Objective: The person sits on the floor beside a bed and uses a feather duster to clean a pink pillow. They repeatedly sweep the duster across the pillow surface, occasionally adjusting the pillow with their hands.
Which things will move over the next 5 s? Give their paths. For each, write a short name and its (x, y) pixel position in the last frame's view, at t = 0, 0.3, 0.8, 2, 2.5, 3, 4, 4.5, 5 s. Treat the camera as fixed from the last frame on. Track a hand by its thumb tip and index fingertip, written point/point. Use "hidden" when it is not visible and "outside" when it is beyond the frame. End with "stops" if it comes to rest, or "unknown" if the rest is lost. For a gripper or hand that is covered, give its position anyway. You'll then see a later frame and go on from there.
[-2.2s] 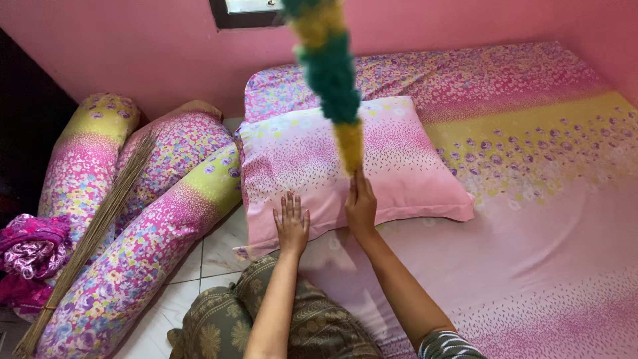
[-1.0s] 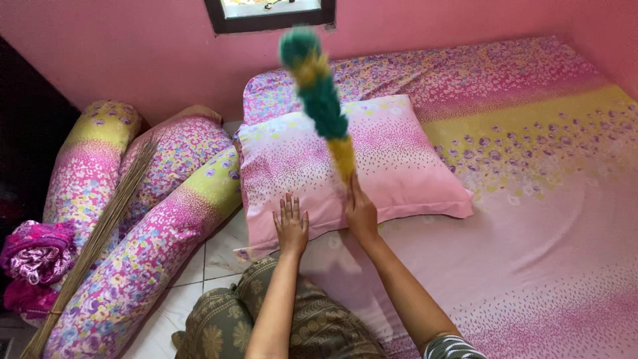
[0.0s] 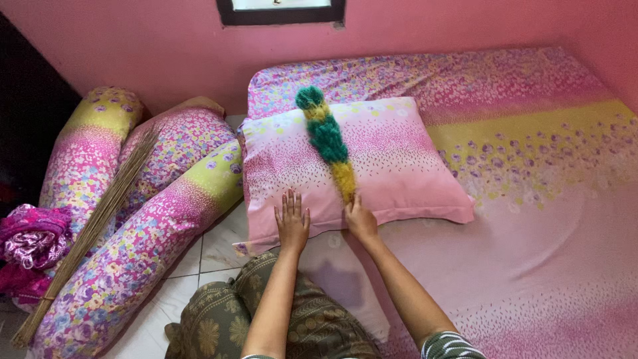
green and yellow feather duster: (329, 144) (361, 97) (351, 148) (353, 149) (356, 150) (354, 128) (325, 162) (325, 162) (336, 142)
right hand: (348, 204)/(356, 193) (365, 186)/(373, 174) (363, 212)/(372, 194) (366, 211)/(375, 194) (367, 213)/(377, 196) (367, 198)/(376, 181) (348, 224)/(354, 207) (344, 228)/(352, 212) (357, 212)/(364, 196)

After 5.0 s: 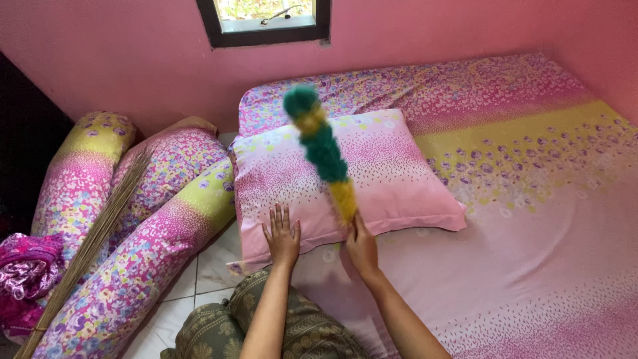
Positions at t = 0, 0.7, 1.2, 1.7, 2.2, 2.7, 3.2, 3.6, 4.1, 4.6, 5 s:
green and yellow feather duster: (325, 155) (333, 166) (333, 185) (403, 117) (375, 165) (372, 166) (361, 139) (343, 168) (354, 153) (385, 159) (385, 160)
left hand: (298, 223)/(285, 205) (297, 222)/(284, 204) (297, 221)/(283, 204) (300, 222)/(287, 204) (298, 220)/(286, 203) (310, 228)/(300, 206) stops
right hand: (350, 224)/(356, 207) (355, 225)/(360, 209) (353, 250)/(360, 232) (393, 207)/(406, 193) (379, 232)/(390, 213) (380, 230)/(389, 212) (365, 218)/(374, 201) (360, 233)/(366, 213) (367, 218)/(373, 202) (385, 222)/(396, 205) (386, 223)/(397, 210)

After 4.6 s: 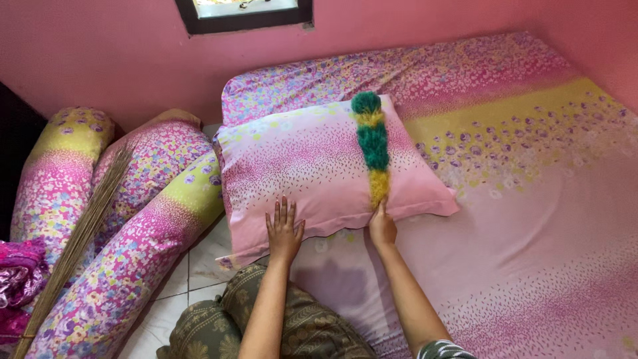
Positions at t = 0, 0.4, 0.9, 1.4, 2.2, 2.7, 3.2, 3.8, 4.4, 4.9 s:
green and yellow feather duster: (374, 147) (374, 147) (386, 112) (331, 155) (333, 143) (339, 109) (318, 158) (380, 85) (345, 156) (338, 154)
right hand: (377, 210)/(387, 191) (378, 210)/(388, 197) (390, 191)/(398, 177) (352, 216)/(356, 202) (355, 207)/(359, 194) (353, 199)/(361, 181) (350, 217)/(351, 207) (382, 182)/(387, 170) (362, 217)/(364, 218) (361, 214)/(363, 215)

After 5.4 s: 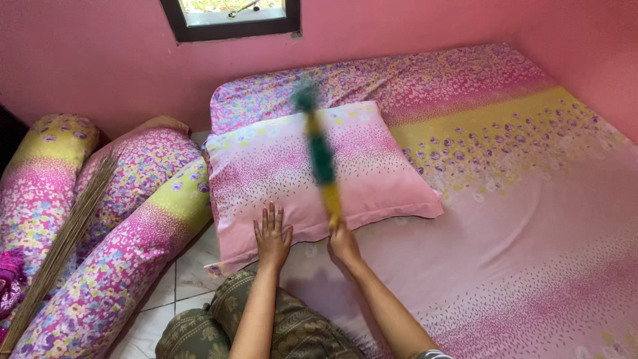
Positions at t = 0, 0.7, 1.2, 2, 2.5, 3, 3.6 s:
green and yellow feather duster: (320, 155) (310, 162) (334, 123) (316, 167) (399, 92) (337, 158) (355, 119)
right hand: (335, 220)/(334, 221) (339, 221)/(342, 222) (341, 204)/(342, 198) (338, 233)/(343, 211) (370, 198)/(386, 178) (352, 231)/(356, 200) (357, 205)/(370, 183)

